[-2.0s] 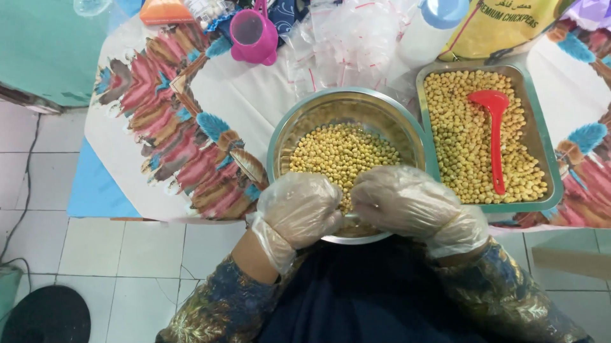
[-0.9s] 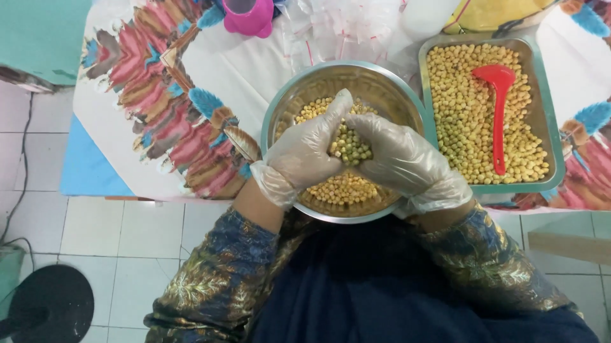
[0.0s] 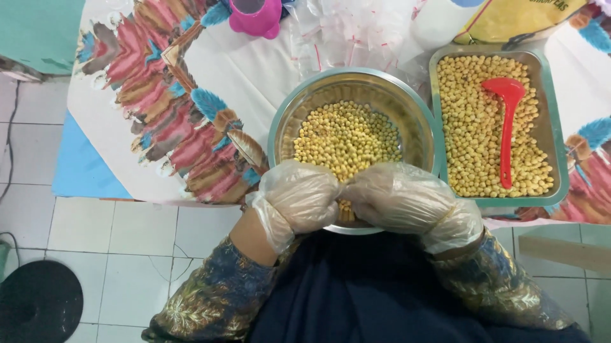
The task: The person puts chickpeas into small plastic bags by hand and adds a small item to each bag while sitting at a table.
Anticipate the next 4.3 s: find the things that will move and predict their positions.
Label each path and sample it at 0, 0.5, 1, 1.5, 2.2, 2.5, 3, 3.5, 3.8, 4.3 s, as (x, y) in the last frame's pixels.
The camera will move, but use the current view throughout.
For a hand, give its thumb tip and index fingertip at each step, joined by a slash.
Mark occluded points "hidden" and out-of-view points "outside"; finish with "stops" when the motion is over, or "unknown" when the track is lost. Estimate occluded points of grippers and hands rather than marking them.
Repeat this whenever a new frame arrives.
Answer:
batch of loose chickpeas: (346, 148) (349, 152) (353, 167) (360, 144) (344, 128) (350, 139) (349, 159) (349, 155) (348, 147) (351, 171)
left hand: (339, 205)/(317, 203) (336, 204)/(326, 124) (341, 183)/(342, 125) (352, 154)/(366, 84) (355, 156)/(347, 112) (350, 157)/(368, 110) (321, 198)/(331, 119) (326, 175)/(336, 99) (349, 172)/(342, 93) (332, 198)/(347, 119)
right hand: (356, 213)/(356, 199) (384, 198)/(371, 141) (369, 198)/(345, 142) (366, 155)/(347, 115) (344, 158)/(334, 119) (359, 158)/(342, 132) (376, 200)/(355, 129) (345, 189)/(338, 126) (339, 182)/(334, 122) (380, 192)/(343, 143)

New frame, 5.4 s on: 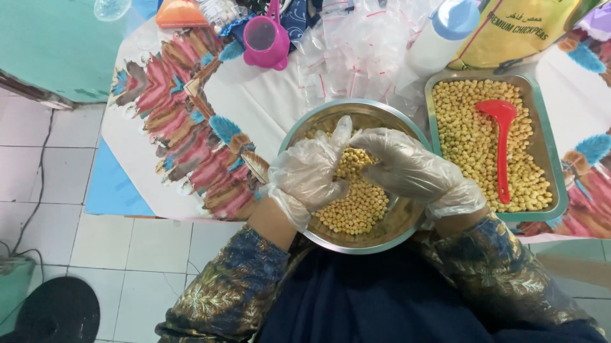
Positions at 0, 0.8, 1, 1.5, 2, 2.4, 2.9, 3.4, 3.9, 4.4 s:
batch of loose chickpeas: (353, 164) (355, 160) (361, 160) (352, 148) stops
left hand: (343, 185)/(344, 116) (364, 184)/(360, 114) (358, 186)/(366, 109) (349, 210)/(356, 153) (349, 221)/(351, 196) (347, 209)/(351, 172) (349, 200)/(348, 158) (347, 197)/(351, 152) (344, 202)/(350, 155) (343, 179)/(346, 138)
right hand: (367, 174)/(344, 139) (359, 187)/(345, 146) (350, 182)/(341, 141) (369, 193)/(355, 174) (363, 221)/(363, 212) (359, 201)/(354, 189) (356, 194)/(354, 185) (357, 197)/(347, 178) (363, 190)/(351, 183) (377, 171)/(370, 163)

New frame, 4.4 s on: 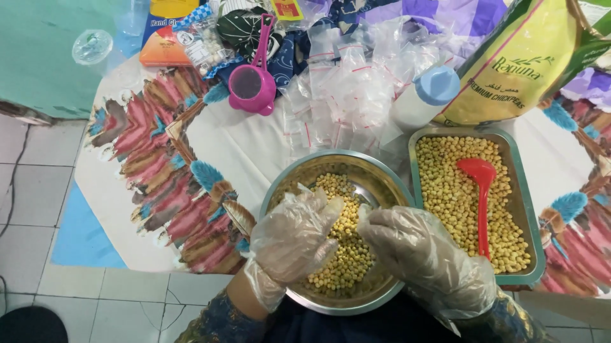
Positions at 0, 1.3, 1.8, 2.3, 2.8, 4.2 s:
small clear zip bag: hidden hidden (397, 154) (361, 225) (342, 237) (350, 279)
left hand: (332, 239)/(337, 198) (368, 201)/(376, 157) (395, 226)/(397, 183) (396, 288)/(360, 180) (356, 258)/(342, 208) (367, 287)/(357, 259)
right hand: (368, 239)/(360, 230) (392, 132)/(397, 120) (409, 159)/(413, 163) (386, 253)/(386, 249) (365, 268)/(364, 256) (361, 263)/(362, 264)

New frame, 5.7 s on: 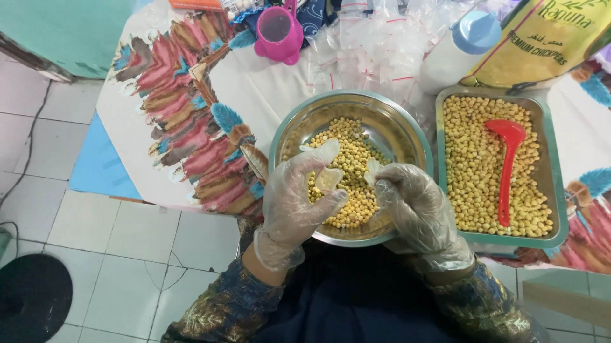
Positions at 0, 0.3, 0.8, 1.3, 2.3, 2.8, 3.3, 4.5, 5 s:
small clear zip bag: (327, 180) (336, 186) (337, 179) (336, 176) (335, 173) (334, 175) (337, 172) (353, 180) (350, 180)
left hand: (348, 196)/(322, 161) (355, 204)/(332, 168) (358, 193)/(336, 156) (360, 190)/(338, 151) (353, 191)/(333, 152) (356, 195)/(339, 151) (351, 190)/(336, 153) (367, 200)/(372, 146) (366, 201)/(367, 152)
right hand: (381, 186)/(375, 176) (373, 190)/(370, 178) (359, 181)/(354, 157) (362, 185)/(354, 163) (340, 210)/(343, 185) (350, 195)/(354, 189) (376, 183)/(366, 174) (384, 164)/(367, 168) (375, 169)/(351, 168)

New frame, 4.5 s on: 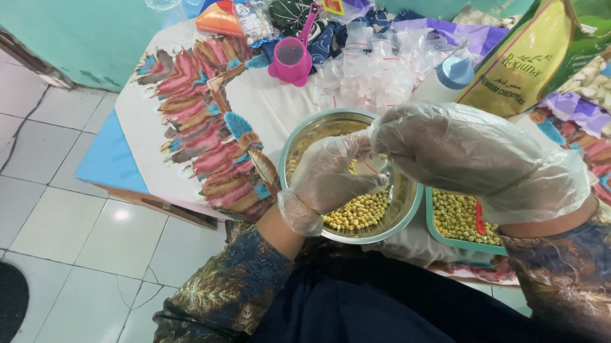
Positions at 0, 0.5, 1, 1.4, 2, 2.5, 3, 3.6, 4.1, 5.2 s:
small clear zip bag: (368, 169) (363, 172) (352, 175) (352, 177) (358, 182) (338, 173) (354, 184) (355, 185) (350, 186) (351, 181)
left hand: (379, 184)/(384, 144) (376, 189)/(378, 150) (365, 190)/(368, 155) (369, 185)/(356, 162) (372, 193)/(361, 170) (350, 187)/(339, 160) (361, 193)/(354, 170) (365, 193)/(358, 171) (361, 202)/(349, 169) (364, 188)/(354, 164)
right hand: (396, 151)/(383, 155) (389, 155)/(372, 152) (370, 177)/(361, 163) (376, 178)/(368, 171) (373, 182)/(372, 186) (356, 200)/(358, 184) (355, 181)/(345, 183) (380, 192)/(374, 184) (376, 191)/(365, 178) (365, 181)/(353, 190)

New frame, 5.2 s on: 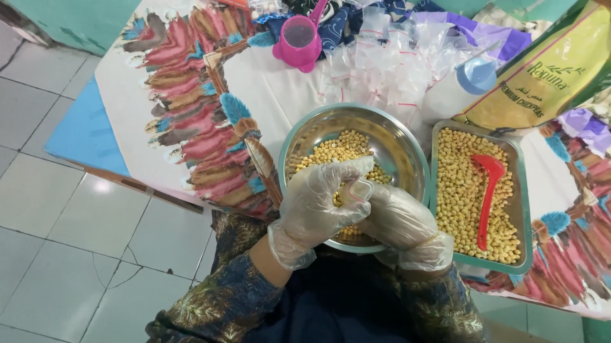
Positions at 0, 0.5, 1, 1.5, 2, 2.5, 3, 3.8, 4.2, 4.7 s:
small clear zip bag: (356, 192) (361, 195) (359, 194) (361, 193) (359, 192) (356, 192) (358, 194) (357, 197) (353, 200) (357, 163)
left hand: (369, 202)/(361, 174) (371, 208)/(362, 178) (365, 210)/(359, 175) (365, 209)/(362, 173) (371, 204)/(366, 176) (368, 201)/(361, 171) (371, 208)/(361, 176) (367, 212)/(357, 176) (363, 209)/(355, 179) (366, 188)/(360, 157)
right hand: (367, 187)/(351, 193) (395, 198)/(387, 185) (385, 196)/(373, 183) (381, 191)/(378, 178) (354, 229)/(362, 193) (392, 190)/(358, 177) (388, 196)/(382, 186) (382, 201)/(375, 186) (374, 201)/(370, 189) (377, 217)/(371, 190)

